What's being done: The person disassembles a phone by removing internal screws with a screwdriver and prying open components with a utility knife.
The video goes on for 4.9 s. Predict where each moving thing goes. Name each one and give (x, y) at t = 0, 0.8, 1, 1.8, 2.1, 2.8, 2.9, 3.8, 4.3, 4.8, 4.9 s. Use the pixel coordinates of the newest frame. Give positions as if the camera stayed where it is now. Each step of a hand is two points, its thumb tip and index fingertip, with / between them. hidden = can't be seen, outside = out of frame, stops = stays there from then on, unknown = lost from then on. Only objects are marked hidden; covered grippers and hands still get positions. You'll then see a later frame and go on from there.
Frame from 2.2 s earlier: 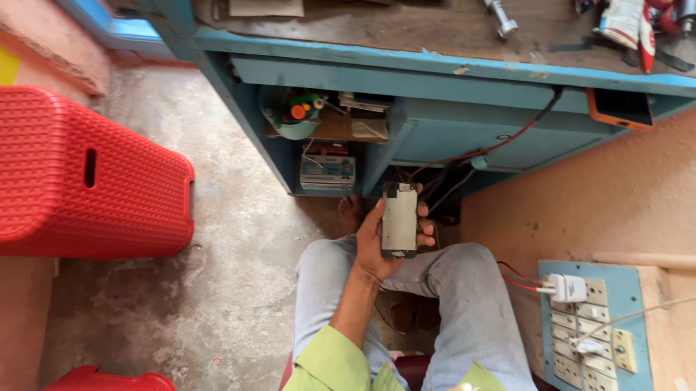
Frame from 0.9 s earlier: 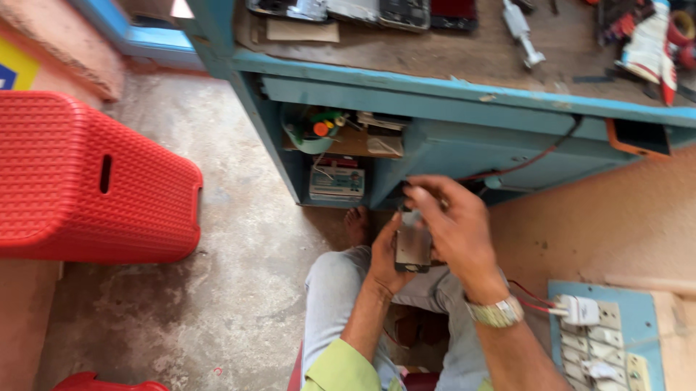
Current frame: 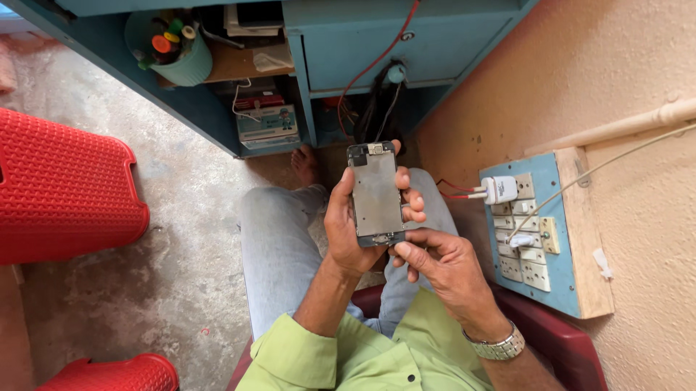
left hand: (346, 169)/(395, 148) (352, 180)/(395, 162) stops

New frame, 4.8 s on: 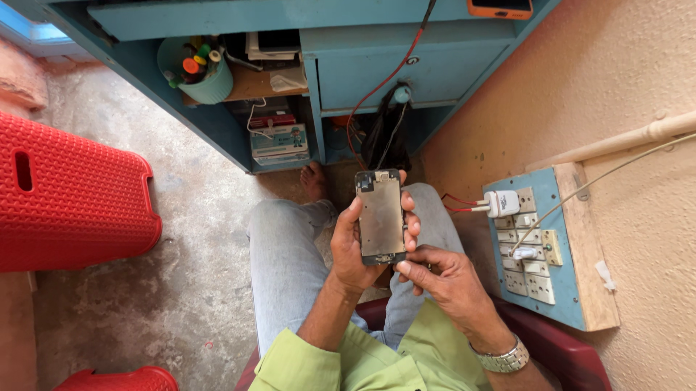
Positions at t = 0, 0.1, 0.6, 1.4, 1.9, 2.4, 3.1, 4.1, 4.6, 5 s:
phone screen assembly with metal backplate: (381, 216) (381, 217) (383, 215) (384, 217) (385, 217) (384, 220) (362, 204) (358, 197) (359, 193) (377, 213)
orange utility knife: hidden hidden hidden hidden hidden hidden outside outside (446, 82) (479, 272)
left hand: (355, 196)/(400, 175) (355, 196)/(400, 176) (358, 194)/(401, 179) (359, 194)/(400, 180) (362, 196)/(403, 182) (363, 196)/(406, 180) (344, 184)/(375, 171) (341, 179)/(373, 168) (356, 192)/(372, 171) (392, 221)/(391, 184)
right hand: (404, 267)/(396, 264) (405, 267)/(397, 265) (410, 267)/(401, 262) (409, 267)/(401, 262) (408, 268)/(398, 263) (402, 274)/(395, 271) (452, 88)/(446, 88) outside unknown

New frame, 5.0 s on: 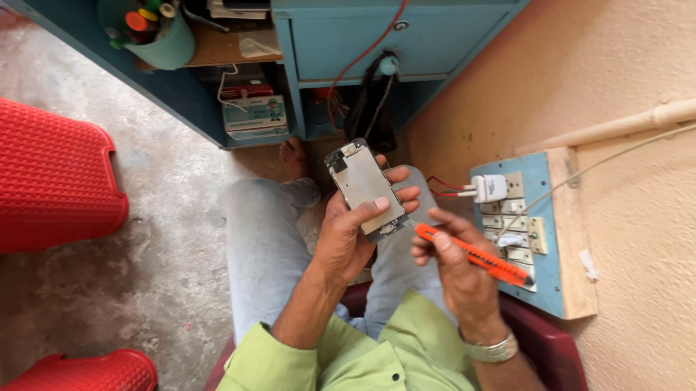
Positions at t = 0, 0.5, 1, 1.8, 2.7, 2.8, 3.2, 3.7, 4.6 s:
orange utility knife: (474, 255) (469, 259) (462, 256) (476, 245) (427, 250) (425, 253) (425, 253) (443, 254) (431, 277)
left hand: (383, 199)/(382, 159) (387, 206)/(387, 160) (383, 207)/(385, 161) (373, 204)/(375, 163) (380, 207)/(382, 163) (380, 207)/(383, 162) (382, 208)/(384, 162) (382, 206)/(369, 152) (385, 220)/(368, 153)
right hand: (443, 235)/(432, 214) (441, 241)/(429, 222) (436, 239)/(424, 221) (449, 225)/(422, 232) (394, 240)/(395, 220) (393, 242)/(392, 221) (388, 241)/(390, 228) (400, 238)/(405, 228) (390, 248)/(399, 238)

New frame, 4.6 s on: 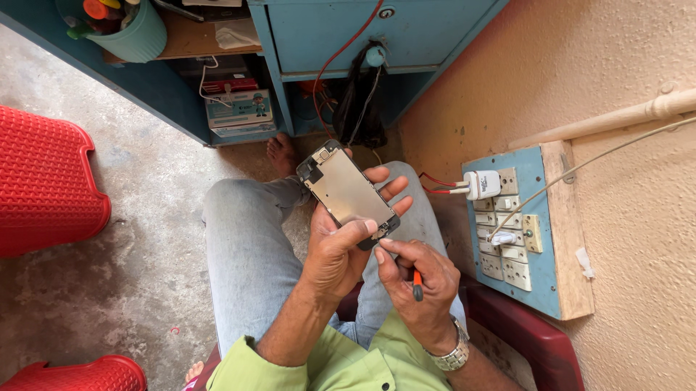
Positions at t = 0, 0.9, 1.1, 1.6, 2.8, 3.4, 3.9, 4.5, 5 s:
orange utility knife: (418, 282) (479, 244) (467, 236) (446, 250) (443, 253) (438, 271) (436, 256) stops
left hand: (370, 224)/(352, 153) (353, 207)/(360, 162) (347, 200)/(362, 164) (344, 201)/(364, 167) (345, 202)/(363, 166) (340, 199)/(364, 169) (345, 199)/(372, 171) (349, 202)/(376, 173) (350, 202)/(376, 176)
right hand: (377, 252)/(386, 241) (482, 219)/(443, 219) (473, 215)/(429, 220) (408, 240)/(402, 227) (404, 244)/(398, 230) (410, 257)/(397, 237) (405, 252)/(395, 237) stops

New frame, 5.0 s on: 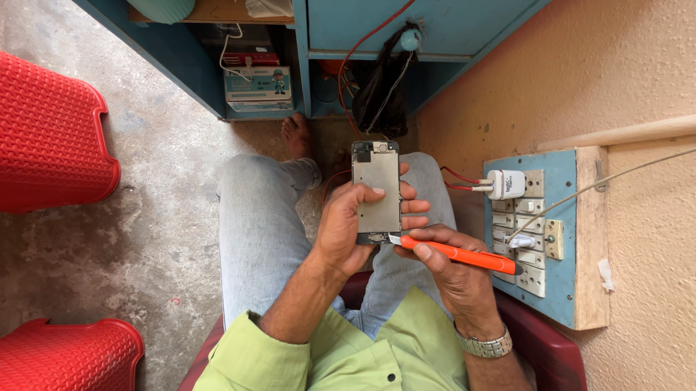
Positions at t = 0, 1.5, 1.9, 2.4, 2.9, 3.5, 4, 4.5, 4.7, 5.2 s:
left hand: (376, 192)/(403, 167) (369, 191)/(392, 156) (370, 191)/(393, 156) (370, 191)/(393, 158) (372, 193)/(395, 159) (373, 194)/(397, 160) stops

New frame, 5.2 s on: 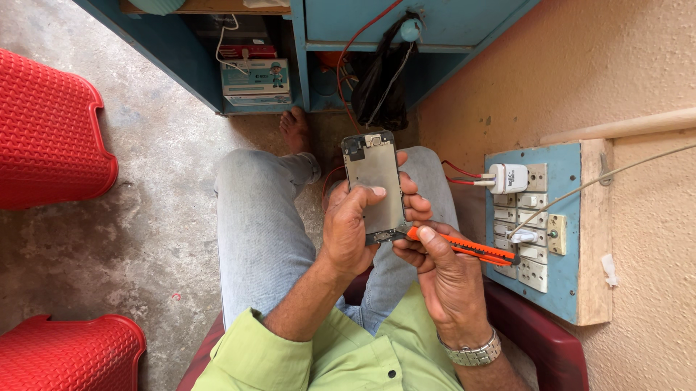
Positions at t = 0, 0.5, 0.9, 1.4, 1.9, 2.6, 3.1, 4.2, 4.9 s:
phone screen assembly with metal backplate: (374, 187) (372, 186) (372, 186) (362, 185) (362, 184) (352, 189) (360, 181) (351, 162) (348, 165)
orange utility knife: (461, 245) (460, 246) (460, 245) (488, 245) (485, 246) (487, 248) (483, 245) outside hidden
left hand: (376, 192)/(400, 158) (374, 192)/(400, 157) (372, 190)/(398, 156) (363, 183)/(384, 156) (361, 182)/(384, 153) (343, 189)/(371, 171) (360, 183)/(380, 152) (344, 144)/(367, 126) (326, 139)/(365, 124)
right hand: (429, 233)/(418, 227) (428, 234)/(417, 228) (428, 231)/(417, 224) (455, 224)/(446, 213) (450, 226)/(442, 215) (451, 230)/(442, 220) (447, 227)/(437, 217) outside outside

